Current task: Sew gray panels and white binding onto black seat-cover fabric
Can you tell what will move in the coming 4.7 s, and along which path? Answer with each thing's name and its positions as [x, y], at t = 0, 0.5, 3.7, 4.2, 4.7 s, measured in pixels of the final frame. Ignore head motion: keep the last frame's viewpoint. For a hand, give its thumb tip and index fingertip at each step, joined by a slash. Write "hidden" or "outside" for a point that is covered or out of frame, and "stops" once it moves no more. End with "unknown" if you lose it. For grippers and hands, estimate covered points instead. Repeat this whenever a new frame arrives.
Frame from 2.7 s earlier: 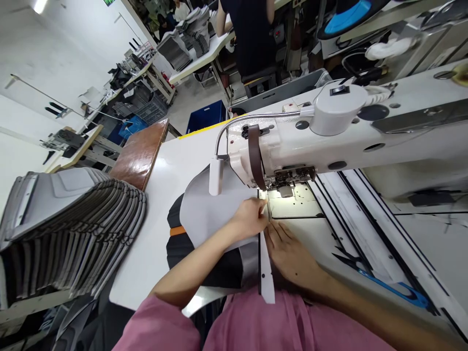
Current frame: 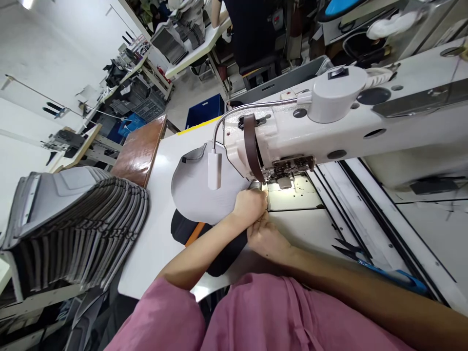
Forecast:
black seat cover with orange stripe and gray backing: [208, 207] [210, 202] hidden outside outside
right hand: [258, 228]/[256, 223] [258, 219]/[255, 209] unknown

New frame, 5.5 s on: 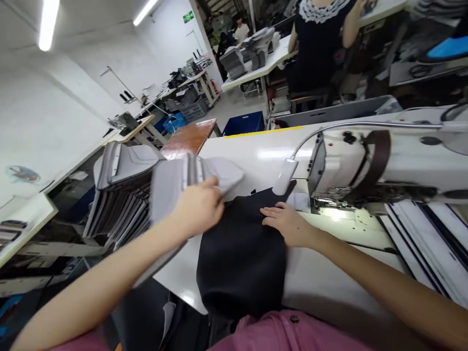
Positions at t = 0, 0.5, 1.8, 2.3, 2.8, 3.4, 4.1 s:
black fabric piece with gray backing: [243, 255] [277, 292] [278, 292] [282, 288] [294, 279] [307, 284] [305, 273]
gray padded panel with black, orange-striped face: [186, 190] [235, 211] [239, 211] [238, 209] [240, 203] [232, 212] [234, 199]
left hand: [221, 199]/[215, 205] [299, 239]/[308, 222] [308, 232]/[321, 220] [309, 232]/[318, 223] [311, 220]/[313, 219] [307, 230]/[313, 220] [298, 243]/[308, 222]
right hand: [278, 236]/[264, 228] [319, 284]/[317, 288] [330, 281]/[311, 276] [325, 272]/[316, 274] [331, 263]/[314, 252] [322, 275]/[297, 258] [327, 256]/[315, 223]

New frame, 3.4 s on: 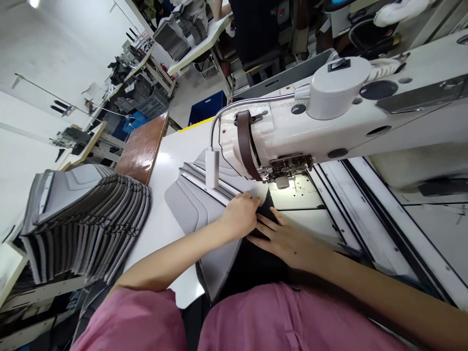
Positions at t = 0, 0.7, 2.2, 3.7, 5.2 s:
black fabric piece with gray backing: [256, 258] [252, 250] [228, 247] [222, 234] [221, 191]
gray padded panel with black, orange-striped face: [208, 205] [204, 193] [214, 190] [208, 178] [197, 146]
left hand: [252, 210]/[260, 199] [245, 225]/[254, 202] [261, 211]/[266, 192] [258, 218]/[263, 200] [252, 184]/[254, 188]
right hand: [270, 246]/[249, 237] [271, 228]/[257, 202] [263, 242]/[258, 230] [258, 245]/[254, 234] [249, 225]/[242, 206]

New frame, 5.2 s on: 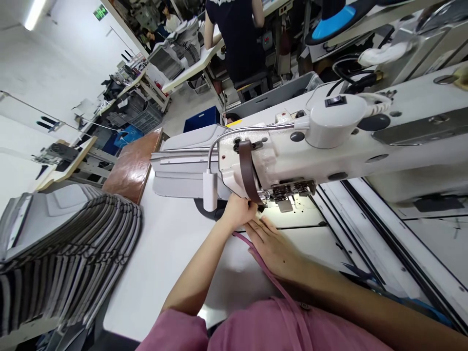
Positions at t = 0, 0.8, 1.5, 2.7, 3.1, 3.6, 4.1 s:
black fabric piece with gray backing: [219, 210] [221, 207] [207, 206] [218, 257] [215, 261] [209, 238] [220, 237]
gray padded panel with black, orange-striped face: [194, 164] [184, 163] [152, 207] [162, 258] [160, 259] [160, 253] [172, 268]
white binding strip: hidden [353, 230] [352, 222] [281, 326] [253, 303] [228, 289] [250, 290]
left hand: [251, 201]/[253, 204] [225, 180]/[225, 172] [186, 146]/[167, 143] [242, 206]/[246, 199] [243, 209]/[245, 199] [246, 210]/[250, 204] [261, 212]/[263, 203]
right hand: [250, 246]/[243, 225] [348, 239]/[342, 232] [352, 209]/[357, 208] [286, 342]/[272, 289] [240, 282]/[244, 256] [237, 273]/[223, 256] [258, 278]/[246, 256]

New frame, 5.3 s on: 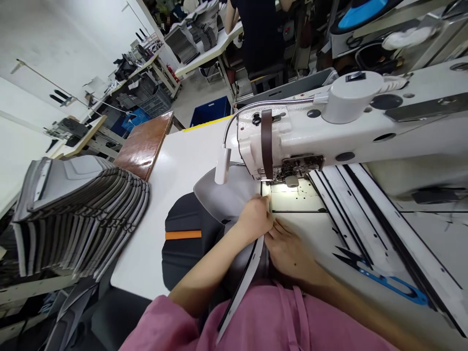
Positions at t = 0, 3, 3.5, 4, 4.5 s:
black fabric piece with gray backing: [230, 210] [216, 162] [211, 160] [209, 159] [206, 155]
gray padded panel with black, orange-striped face: [185, 240] [199, 209] [202, 216] [206, 215] [205, 209]
left hand: [264, 212]/[271, 206] [262, 197]/[265, 197] [266, 196]/[265, 201] [268, 193]/[262, 197] [258, 190]/[266, 189]
right hand: [271, 239]/[259, 228] [250, 228]/[245, 224] [261, 223]/[256, 219] [261, 220]/[258, 210] [256, 217]/[258, 211]

